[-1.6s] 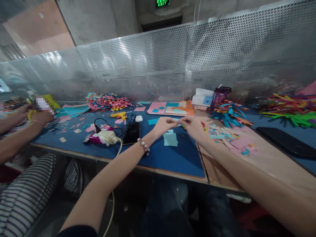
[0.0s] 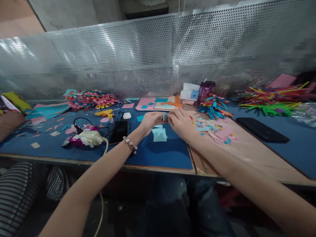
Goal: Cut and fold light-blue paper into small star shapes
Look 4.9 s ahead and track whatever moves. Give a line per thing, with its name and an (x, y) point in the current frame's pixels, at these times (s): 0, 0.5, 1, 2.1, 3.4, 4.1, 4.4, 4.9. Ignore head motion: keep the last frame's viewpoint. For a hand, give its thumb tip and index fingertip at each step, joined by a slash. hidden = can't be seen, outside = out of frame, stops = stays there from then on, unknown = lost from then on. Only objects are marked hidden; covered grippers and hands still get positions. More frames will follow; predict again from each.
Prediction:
left hand: (164, 115)/(165, 116) (163, 112)/(165, 113) (164, 112)/(166, 114) (166, 116)/(165, 116) (167, 119)/(166, 120) (168, 122)/(166, 122) (165, 120)/(165, 121) (166, 120)/(165, 122)
right hand: (170, 118)/(166, 117) (170, 119)/(164, 115) (171, 114)/(169, 112) (169, 115)/(171, 119) (168, 117)/(169, 120) (167, 118)/(169, 121) (168, 121)/(166, 115) (168, 118)/(168, 119)

